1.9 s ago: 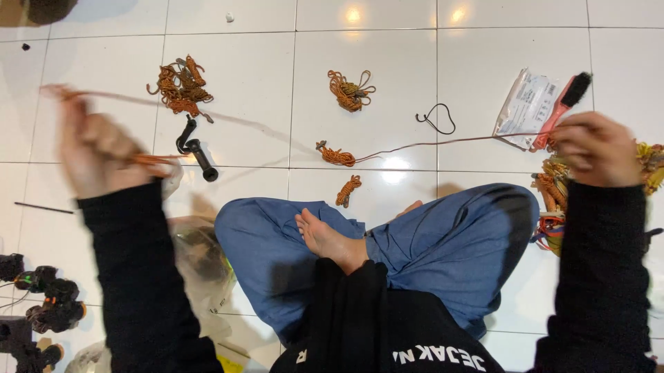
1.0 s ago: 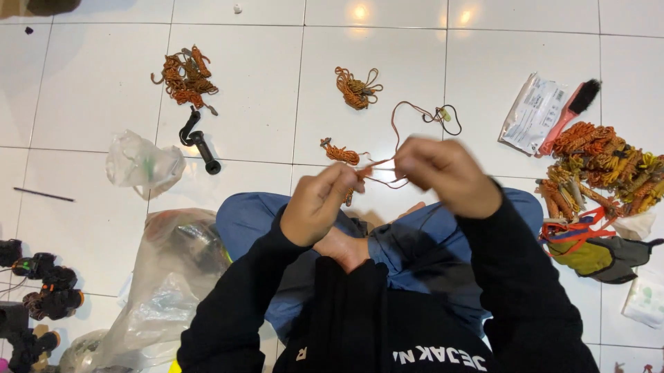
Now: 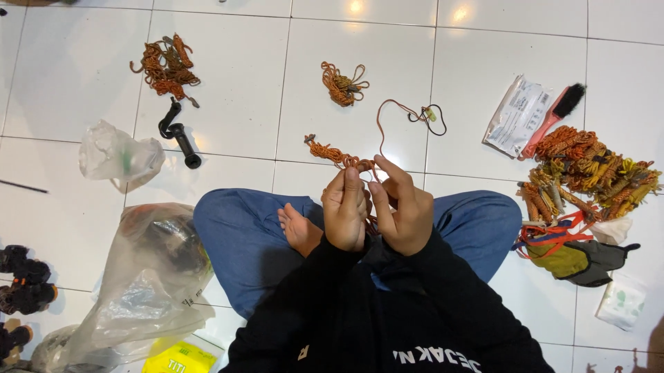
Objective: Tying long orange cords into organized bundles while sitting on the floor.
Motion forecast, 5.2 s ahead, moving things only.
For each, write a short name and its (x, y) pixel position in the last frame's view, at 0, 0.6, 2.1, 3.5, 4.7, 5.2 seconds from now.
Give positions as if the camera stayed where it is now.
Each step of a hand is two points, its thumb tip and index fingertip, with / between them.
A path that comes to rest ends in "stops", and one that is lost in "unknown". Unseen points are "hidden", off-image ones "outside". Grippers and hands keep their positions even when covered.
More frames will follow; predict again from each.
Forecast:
long orange cord: (364, 176) (358, 177) (342, 187) (336, 187) (325, 189) (99, 167)
left hand: (349, 168)/(371, 170) (348, 176)/(376, 169) (304, 143)/(322, 156) (304, 156)/(318, 165) (279, 160)/(290, 155) (6, 191)/(27, 182)
right hand: (375, 182)/(374, 157) (365, 185)/(355, 167) (362, 205)/(366, 211) (355, 198)/(354, 216) (428, 224)/(432, 228) unknown

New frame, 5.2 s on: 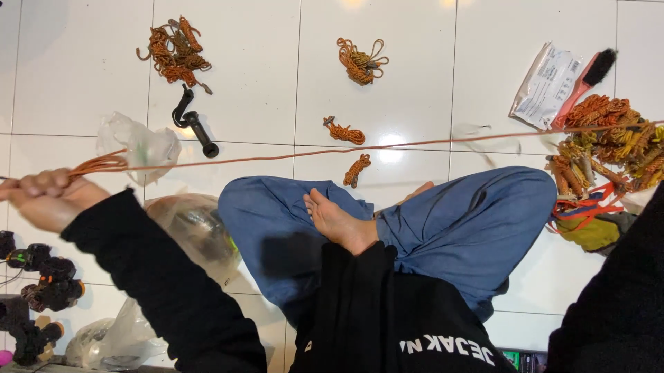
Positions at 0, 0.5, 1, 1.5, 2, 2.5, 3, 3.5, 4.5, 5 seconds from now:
long orange cord: (93, 166) (228, 156) (330, 178) (330, 169) (341, 175) (373, 177) (375, 182) (371, 172) (311, 156) (81, 118)
left hand: outside/(20, 185) (136, 140)/(156, 140) (276, 149)/(296, 160) (267, 159)/(286, 165) (290, 165)/(306, 167) (330, 176)/(313, 135) (384, 193)/(384, 188) (367, 175)/(386, 186) (282, 116)/(280, 123) outside/(6, 118)

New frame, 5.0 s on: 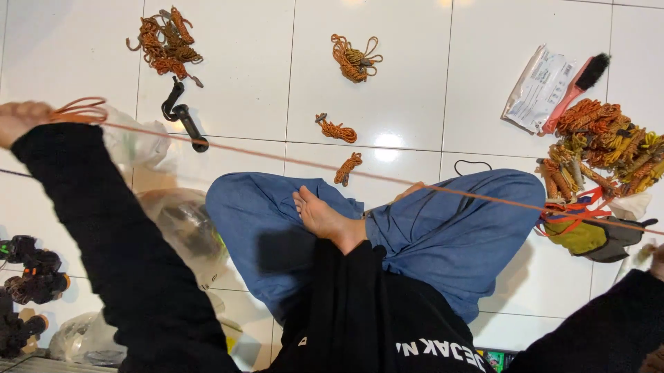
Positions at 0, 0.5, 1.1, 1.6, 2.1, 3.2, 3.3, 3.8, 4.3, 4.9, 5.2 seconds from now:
long orange cord: (78, 112) (178, 105) (286, 122) (339, 149) (322, 155) (359, 167) (359, 170) (343, 183) (340, 193) (350, 188) (354, 197)
left hand: outside/(1, 111) (101, 48)/(114, 51) (264, 60)/(281, 80) (323, 98)/(341, 118) (290, 106)/(311, 120) (348, 167)/(359, 149) (345, 164)/(359, 150) (335, 165)/(346, 156) (327, 166)/(339, 166) (333, 166)/(343, 157) (324, 187)/(339, 187)

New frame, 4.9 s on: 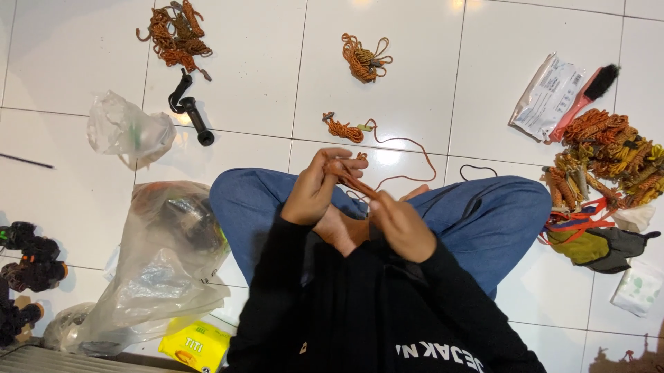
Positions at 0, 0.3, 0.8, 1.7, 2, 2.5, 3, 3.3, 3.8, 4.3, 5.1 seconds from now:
long orange cord: (355, 184) (359, 194) (369, 209) (391, 203) (397, 192) (386, 176) (380, 191) (386, 196) (394, 202) (397, 208) (379, 179)
left hand: (339, 161)/(350, 153) (329, 183)/(345, 183) (369, 236)/(378, 161) (389, 213)/(384, 205) (397, 199)/(386, 205) (383, 180)/(383, 194) (371, 176)/(380, 201) (377, 186)/(379, 214) (389, 191)/(393, 217) (388, 196)/(385, 220) (373, 187)/(371, 189)
right hand: (371, 205)/(374, 211) (385, 204)/(394, 217) (387, 216)/(383, 210) (394, 205)/(406, 211) (402, 196)/(405, 190) (396, 179)/(394, 168) (387, 187)/(394, 184) (389, 196)/(384, 193) (395, 201)/(399, 202) (404, 205)/(411, 210) (367, 194)/(376, 193)

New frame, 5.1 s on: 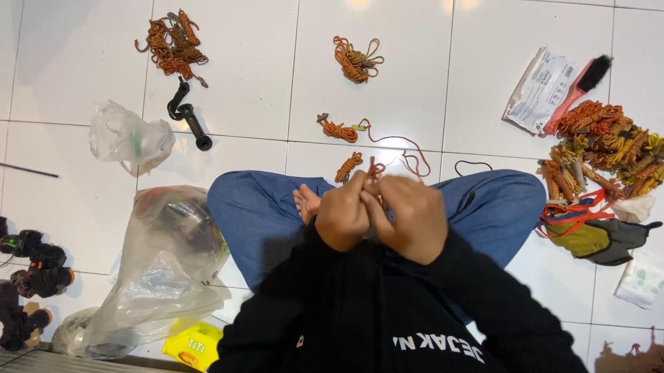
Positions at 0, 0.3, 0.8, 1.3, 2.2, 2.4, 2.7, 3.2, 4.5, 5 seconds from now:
long orange cord: (373, 181) (377, 193) (380, 209) (390, 191) (397, 190) (401, 188) (403, 186) (398, 183) (409, 173) (394, 174)
left hand: (368, 189)/(366, 191) (371, 192)/(380, 215) (374, 198)/(381, 224) (401, 201)/(382, 205) (394, 199)/(396, 197) (406, 193)/(398, 184) (395, 187)/(397, 182) (392, 188)/(397, 212) (404, 188)/(396, 182) (382, 179)/(397, 195)
right hand: (361, 196)/(370, 195) (382, 199)/(385, 201) (390, 210)/(386, 204) (390, 198)/(390, 196) (393, 196)/(398, 196) (396, 193)/(403, 195) (399, 188)/(404, 193) (398, 186)/(395, 182) (408, 169)/(411, 169) (398, 175)/(390, 176)

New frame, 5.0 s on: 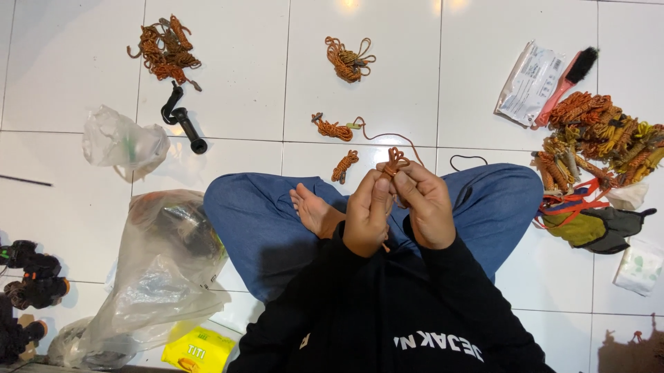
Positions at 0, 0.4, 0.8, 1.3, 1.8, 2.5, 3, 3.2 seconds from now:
long orange cord: (392, 171) (399, 187) (400, 198) (406, 187) (398, 196) (403, 185) (398, 198) (397, 198)
left hand: (380, 175)/(396, 191) (385, 184)/(391, 206) (388, 195)/(386, 216) (399, 199)/(407, 218) (385, 193)/(374, 216) (400, 195)/(395, 190) (392, 199)/(390, 221) (385, 198)/(382, 218)
right hand: (396, 172)/(388, 172) (405, 182)/(397, 180) (404, 191)/(394, 195) (411, 192)/(407, 196) (403, 199)/(393, 204) (399, 188)/(402, 187) (402, 194)/(402, 199) (400, 197)/(393, 201)

